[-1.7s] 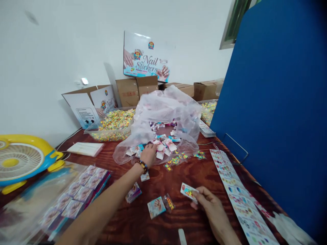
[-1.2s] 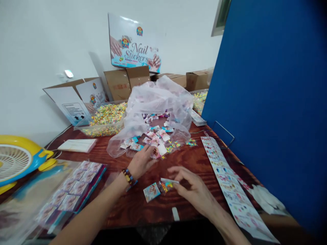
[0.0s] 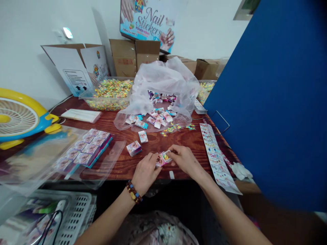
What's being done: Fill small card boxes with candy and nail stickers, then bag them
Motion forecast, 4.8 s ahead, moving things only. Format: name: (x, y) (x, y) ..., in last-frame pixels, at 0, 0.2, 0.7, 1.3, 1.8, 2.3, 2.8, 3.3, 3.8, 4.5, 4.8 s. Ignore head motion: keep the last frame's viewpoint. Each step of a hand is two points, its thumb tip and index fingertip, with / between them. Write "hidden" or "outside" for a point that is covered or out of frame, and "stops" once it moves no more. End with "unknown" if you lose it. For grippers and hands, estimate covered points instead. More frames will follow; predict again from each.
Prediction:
small pink card box: (160, 161) (161, 161) (163, 161) (162, 166) (160, 166) (162, 173) (164, 175) (165, 178) (164, 178) (160, 175) (154, 157)
left hand: (159, 165)/(160, 156) (159, 166)/(161, 157) (161, 165)/(164, 156) (162, 167)/(163, 156) (160, 169)/(159, 159) (163, 173)/(161, 165) (164, 176)/(160, 167) (164, 179)/(163, 167) (164, 178)/(165, 166) (162, 181)/(161, 167) (153, 162)/(154, 153)
right hand: (167, 153)/(167, 157) (165, 156)/(166, 158) (167, 158)/(166, 159) (164, 161)/(159, 161) (163, 164)/(162, 160) (167, 163)/(164, 163) (166, 166)/(162, 168) (168, 169)/(160, 169) (168, 175)/(160, 169) (165, 172)/(163, 170) (179, 168)/(175, 165)

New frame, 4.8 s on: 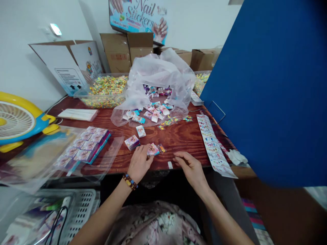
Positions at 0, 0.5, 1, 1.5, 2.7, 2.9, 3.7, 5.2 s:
small pink card box: (152, 150) (151, 151) (147, 151) (145, 152) stops
small orange candy packet: (161, 148) (161, 148) (161, 148) (161, 148) (161, 148) (161, 148) (161, 148) (167, 152)
white nail sticker sheet: hidden hidden (220, 162) (213, 155) (171, 161) (172, 155) (163, 167) (167, 151)
left hand: (151, 155)/(152, 146) (150, 155)/(151, 146) (148, 156)/(147, 146) (150, 160)/(147, 148) (174, 156)/(172, 154) (172, 156)/(169, 157) (163, 162)/(161, 166) (169, 148)/(169, 151)
right hand: (176, 157)/(173, 155) (205, 147)/(200, 145) (208, 139)/(204, 134) (214, 135)/(212, 136) (176, 148)/(176, 149) (175, 148)/(176, 151) (164, 149)/(166, 151) (170, 149)/(168, 153)

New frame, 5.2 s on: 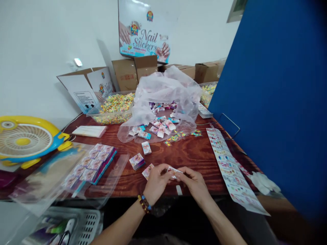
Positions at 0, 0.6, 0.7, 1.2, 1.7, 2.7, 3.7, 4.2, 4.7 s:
small purple card box: hidden hidden (154, 127) (154, 128) (182, 174) (182, 179) (180, 175) (180, 175) (178, 189)
small orange candy packet: (174, 175) (182, 169) (182, 170) (185, 167) (193, 169) hidden hidden hidden hidden
white nail sticker sheet: (174, 172) (184, 170) (184, 171) (187, 168) (194, 169) (187, 178) hidden hidden hidden
left hand: (176, 171)/(176, 173) (149, 131)/(152, 130) (152, 132)/(156, 129) (157, 134)/(158, 135) (180, 179)/(176, 169) (181, 184)/(184, 175) (179, 180)/(180, 169) (180, 180)/(180, 168) (178, 190)/(178, 178)
right hand: (176, 172)/(175, 176) (184, 170)/(183, 174) (185, 170)/(183, 174) (189, 167)/(187, 169) (196, 169)/(192, 169) (187, 177)/(185, 179) (185, 177)/(179, 174) (184, 176)/(178, 174) (181, 183)/(177, 185)

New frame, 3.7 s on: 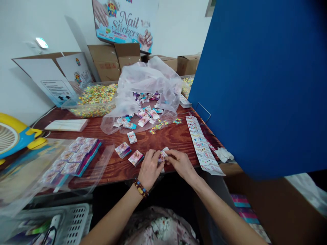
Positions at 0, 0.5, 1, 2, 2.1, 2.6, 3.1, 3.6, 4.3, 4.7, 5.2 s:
small purple card box: (162, 156) (162, 156) (160, 166) (155, 175) (155, 177) (155, 178) (155, 178) (153, 187) (136, 157) stops
left hand: (162, 160)/(162, 151) (162, 160)/(162, 150) (160, 167)/(160, 158) (155, 175)/(152, 168) (155, 176)/(150, 169) (155, 179)/(150, 171) (156, 179)/(155, 167) (155, 185)/(155, 176) (126, 170)/(125, 163) (132, 170)/(128, 155) (71, 189)/(60, 186)
right hand: (166, 157)/(162, 155) (165, 156)/(160, 155) (162, 162)/(159, 163) (159, 169)/(154, 163) (159, 166)/(155, 167) (157, 170)/(156, 171) (160, 171)/(153, 167) (158, 178)/(154, 179) (140, 161)/(136, 151) (142, 160)/(136, 151) (144, 160)/(139, 153)

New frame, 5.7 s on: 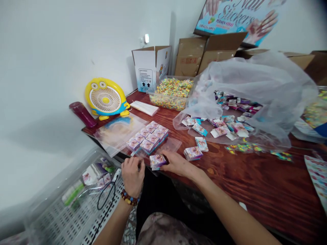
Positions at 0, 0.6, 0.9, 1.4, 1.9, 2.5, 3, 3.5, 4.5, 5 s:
small purple card box: (157, 161) (150, 157) (149, 156) (148, 154) (147, 154) (142, 151) (141, 149) (141, 149) (140, 150) (145, 149)
clear plastic bag of packed card boxes: (148, 138) (149, 137) (149, 138) (149, 137) (149, 138) (149, 139) (149, 139) (148, 138) (149, 139) (161, 142)
short stack of small card boxes: (193, 154) (193, 154) (193, 154) (193, 154) (193, 154) (193, 154) (193, 154) (191, 153) (209, 148) (214, 148)
left hand: (142, 160)/(143, 161) (141, 160)/(142, 161) (140, 160)/(142, 164) (141, 160)/(143, 164) (143, 161)/(144, 163) (143, 161)/(144, 163) (143, 161)/(144, 163) (147, 161)/(136, 156) (144, 159)/(134, 150) (143, 155)/(142, 144)
right hand: (162, 167)/(159, 159) (152, 161)/(153, 154) (152, 161)/(153, 155) (149, 161)/(152, 153) (151, 162)/(152, 153) (151, 158)/(151, 158) (152, 161)/(145, 163) (184, 153)/(186, 144) (197, 144)/(203, 135) (189, 153)/(187, 158)

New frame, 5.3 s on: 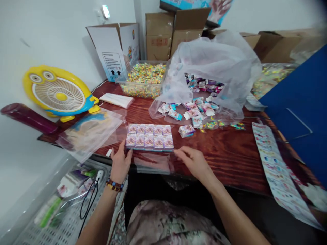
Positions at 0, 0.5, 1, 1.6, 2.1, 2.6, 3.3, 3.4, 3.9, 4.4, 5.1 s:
thin clear adhesive backing strip: hidden hidden hidden hidden hidden hidden hidden hidden hidden (118, 162) (155, 161)
left hand: (130, 149)/(127, 138) (133, 147)/(127, 139) (142, 164)/(143, 158) (153, 173)/(157, 166) (152, 171)/(156, 168) (154, 169)/(157, 162) (120, 162)/(120, 163) (119, 161)/(120, 162) (118, 160)/(120, 160) (118, 161)/(121, 161) (117, 159)/(118, 160)
right hand: (176, 150)/(175, 155) (171, 148)/(172, 139) (164, 159)/(159, 161) (144, 153)/(136, 152) (132, 153)/(124, 150) (159, 155)/(152, 154) (128, 164)/(125, 166) (124, 163)/(122, 165) (119, 166)/(118, 166) (120, 164)/(120, 166) (197, 170)/(197, 169)

